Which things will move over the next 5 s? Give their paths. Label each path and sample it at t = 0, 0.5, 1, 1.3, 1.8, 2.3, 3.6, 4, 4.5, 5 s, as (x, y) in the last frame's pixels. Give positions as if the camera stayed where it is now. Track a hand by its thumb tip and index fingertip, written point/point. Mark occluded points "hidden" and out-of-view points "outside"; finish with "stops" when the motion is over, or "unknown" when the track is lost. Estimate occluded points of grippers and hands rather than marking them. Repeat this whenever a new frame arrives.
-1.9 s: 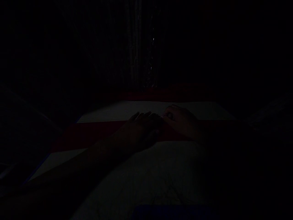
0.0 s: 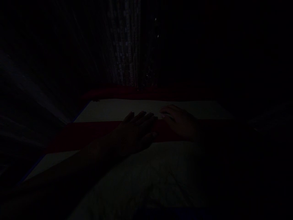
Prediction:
right hand: (163, 116)/(158, 112) (157, 125)/(153, 114) (156, 125)/(153, 113) (151, 128)/(150, 113) (151, 130)/(152, 114) stops

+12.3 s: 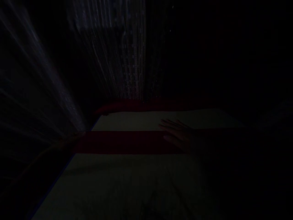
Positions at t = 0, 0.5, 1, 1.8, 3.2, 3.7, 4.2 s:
right hand: (164, 139)/(158, 128) (166, 137)/(160, 127) (173, 135)/(164, 123) (165, 135)/(160, 122) (163, 138)/(159, 125) unknown

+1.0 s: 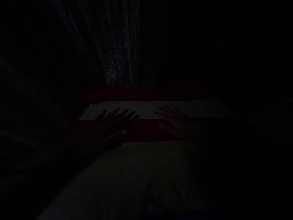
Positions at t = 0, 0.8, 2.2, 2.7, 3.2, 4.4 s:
right hand: (159, 126)/(153, 113) (151, 126)/(149, 113) (149, 129)/(148, 115) unknown

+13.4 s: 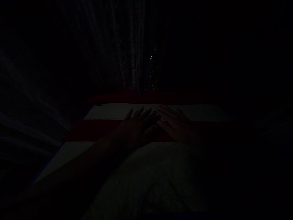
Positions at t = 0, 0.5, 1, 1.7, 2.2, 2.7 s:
right hand: (157, 121)/(155, 110) (158, 129)/(156, 116) stops

